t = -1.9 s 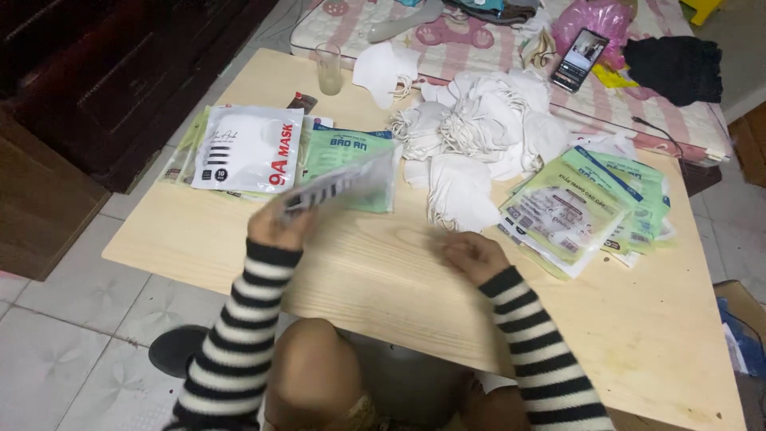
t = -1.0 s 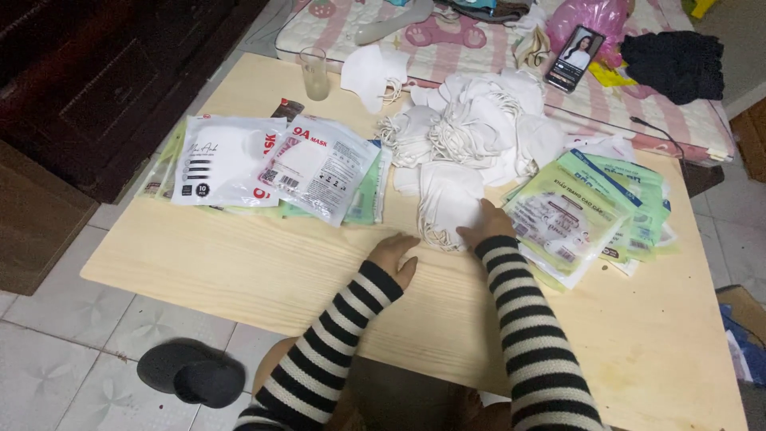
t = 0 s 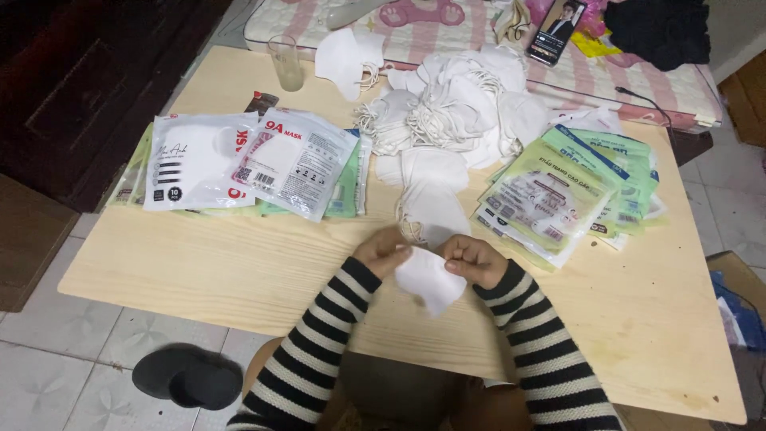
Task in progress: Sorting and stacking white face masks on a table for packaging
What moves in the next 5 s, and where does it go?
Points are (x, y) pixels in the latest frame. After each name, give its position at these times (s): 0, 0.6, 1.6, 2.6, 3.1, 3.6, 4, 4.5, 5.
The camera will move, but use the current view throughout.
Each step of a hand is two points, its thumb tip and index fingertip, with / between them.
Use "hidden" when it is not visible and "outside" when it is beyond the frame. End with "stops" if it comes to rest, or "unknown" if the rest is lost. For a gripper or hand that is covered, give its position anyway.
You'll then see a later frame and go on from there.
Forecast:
aligned stack of white masks: (429, 279) (400, 272) (408, 276) (406, 276) (406, 277) (406, 276) (408, 270) (409, 275) (419, 286)
small stack of white masks: (433, 212) (425, 211) (449, 255) (450, 257) (448, 257) (452, 256) (454, 236) stops
white face mask: hidden hidden hidden hidden hidden hidden (465, 253) (425, 286) (423, 288)
left hand: (410, 248)/(403, 230) (390, 246)/(402, 240) (397, 250)/(403, 247) (391, 249)/(396, 248) (391, 248)/(397, 246) (391, 248)/(396, 245) (388, 245)/(393, 243) (400, 247)/(406, 249) (414, 256)/(418, 255)
right hand: (442, 262)/(442, 254) (432, 218)/(455, 191) (461, 253)/(465, 236) (467, 241)/(472, 232) (454, 257)/(461, 239) (451, 256)/(458, 244) (472, 240)/(482, 233) (426, 266)/(429, 259) (423, 260)/(426, 256)

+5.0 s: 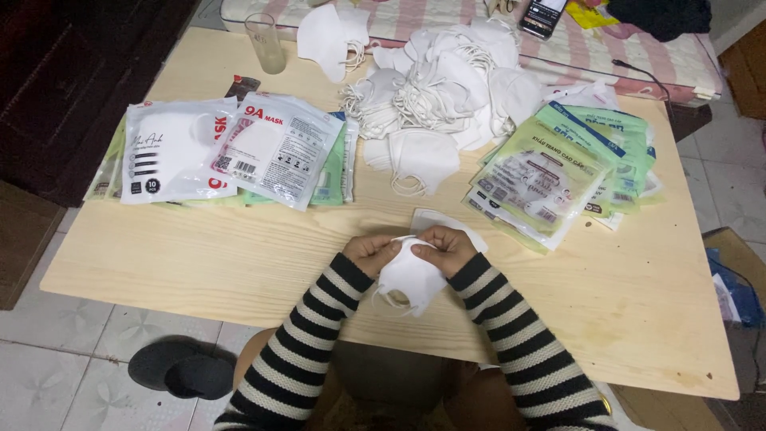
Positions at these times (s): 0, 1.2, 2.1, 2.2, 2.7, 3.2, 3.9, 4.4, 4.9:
aligned stack of white masks: (409, 274) (399, 262) (403, 263) (403, 263) (398, 257) (396, 255) (407, 265) (399, 258) (397, 255)
white face mask: hidden (440, 240) (413, 264) (412, 264) hidden hidden hidden hidden hidden
white face mask: hidden hidden hidden hidden hidden (445, 236) (414, 265) hidden hidden
left hand: (402, 243)/(407, 243) (385, 235)/(388, 234) (391, 230)/(398, 228) (392, 231)/(398, 227) (380, 231)/(386, 225) (376, 229)/(384, 222) (389, 232)/(395, 224) (384, 232)/(389, 222) (373, 229)/(379, 219)
right hand: (413, 248)/(417, 243) (451, 225)/(457, 217) (419, 244)/(423, 239) (418, 244)/(421, 239) (440, 239)/(451, 211) (455, 220)/(462, 213) (422, 246)/(424, 241) (436, 225)/(446, 218) (445, 231)/(456, 218)

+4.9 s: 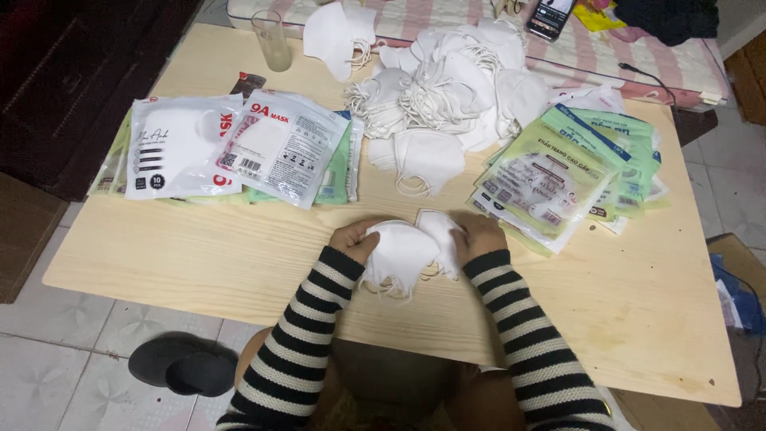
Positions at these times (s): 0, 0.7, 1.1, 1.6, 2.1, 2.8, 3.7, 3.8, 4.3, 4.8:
small stack of white masks: (439, 237) (439, 237) (439, 237) (442, 223) (454, 219) (397, 259) hidden hidden hidden hidden
small stack of white masks: (429, 158) (429, 158) (429, 158) (429, 158) (429, 158) (429, 158) (432, 175) (438, 198) (449, 230) (450, 234)
white face mask: (442, 238) (419, 261) (416, 261) hidden hidden hidden hidden hidden hidden hidden
left hand: (378, 228)/(383, 218) (389, 230)/(394, 221) (400, 237)/(400, 220) (387, 236)/(387, 214) (381, 240)/(391, 227) (396, 235)/(400, 234) (393, 229)/(395, 229) (391, 230)/(394, 231) (394, 235)/(394, 236) (389, 231)/(389, 234)
right hand: (449, 231)/(461, 219) (434, 239)/(435, 233) (427, 239)/(431, 235) (448, 233)/(462, 214) (477, 213)/(482, 207) (426, 234)/(429, 228) (449, 175)/(459, 172) (454, 198)/(463, 194) (462, 230)/(477, 211) (471, 223)/(477, 211)

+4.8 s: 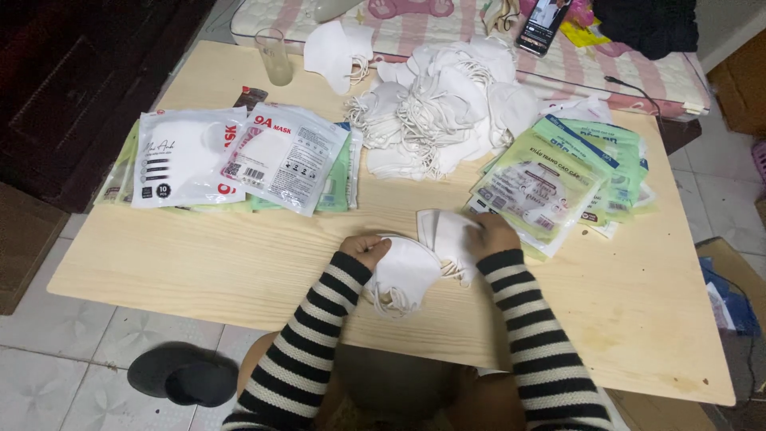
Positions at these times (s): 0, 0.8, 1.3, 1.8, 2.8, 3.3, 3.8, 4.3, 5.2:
small stack of white masks: (448, 239) (444, 228) (444, 228) (444, 228) (444, 228) (444, 228) (441, 233) (448, 228) (452, 257)
white face mask: (455, 239) (419, 271) hidden hidden hidden hidden hidden hidden hidden
white face mask: hidden hidden hidden (453, 240) (420, 274) hidden hidden hidden hidden
right hand: (467, 229)/(473, 218) (426, 250)/(429, 243) (455, 231)/(465, 218) (454, 240)/(468, 219) (424, 246)/(426, 243) (445, 241)/(457, 210) (457, 227)/(464, 212) (476, 216)/(475, 209) (506, 208)/(506, 204)

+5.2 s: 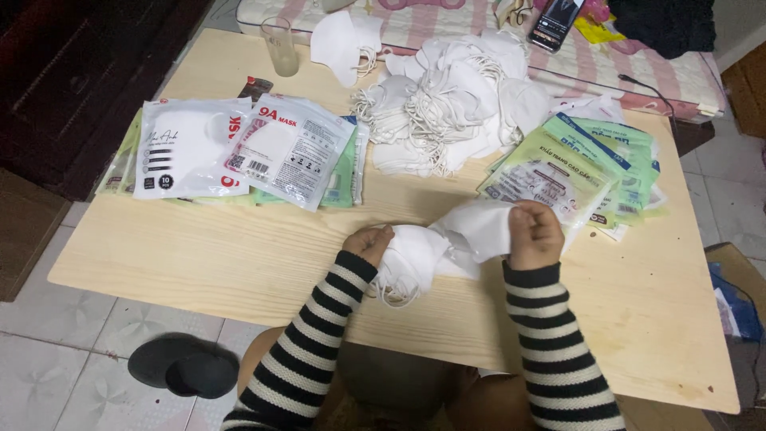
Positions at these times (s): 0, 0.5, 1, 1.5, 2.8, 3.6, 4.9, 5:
aligned stack of white masks: (408, 260) (401, 266) (412, 262) (410, 265) (414, 266) (414, 264) (422, 288) (425, 290)
loose bundle of white masks: (445, 102) (445, 102) (445, 102) (445, 102) (445, 102) (439, 103) (438, 199) (437, 200)
white face mask: (476, 227) (435, 255) (417, 257) hidden hidden hidden hidden hidden
left hand: (389, 227)/(392, 236) (382, 218)/(393, 233) (390, 236)/(389, 237) (387, 236)/(386, 237) (397, 236)/(396, 238) (399, 236)/(400, 238) (415, 258)/(416, 259) (418, 258)/(417, 259)
right hand: (516, 208)/(517, 205) (458, 232)/(457, 224) (468, 229)/(473, 226) (464, 246)/(470, 238) (452, 160)/(464, 128) (460, 126)/(462, 95) (465, 173)/(456, 159) (463, 182)/(459, 161)

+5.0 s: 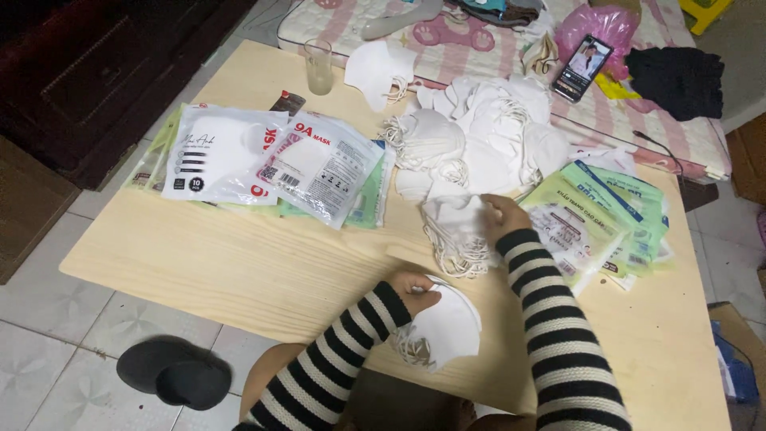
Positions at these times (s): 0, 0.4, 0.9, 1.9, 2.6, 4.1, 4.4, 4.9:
aligned stack of white masks: (442, 322) (440, 324) (439, 324) (435, 317) (428, 301) (423, 299) (420, 296) (419, 291)
loose bundle of white masks: (457, 232) (453, 237) (461, 245) (471, 252) (471, 250) (460, 234) stops
white face mask: hidden hidden hidden hidden (498, 252) (479, 268) (478, 267) (459, 289)
left hand: (437, 289)/(436, 290) (436, 290)/(435, 292) (437, 292)/(435, 294) (428, 284)/(427, 285) (416, 269)/(411, 271) (408, 267)/(406, 269) (405, 266)/(401, 262) (411, 261)/(414, 261)
right hand: (485, 218)/(483, 197) (470, 237)/(471, 231) (490, 205)/(491, 214) (496, 255)/(505, 247) (526, 249)/(531, 237) (491, 267)/(501, 260) (492, 268)/(499, 261) (479, 273)/(477, 259)

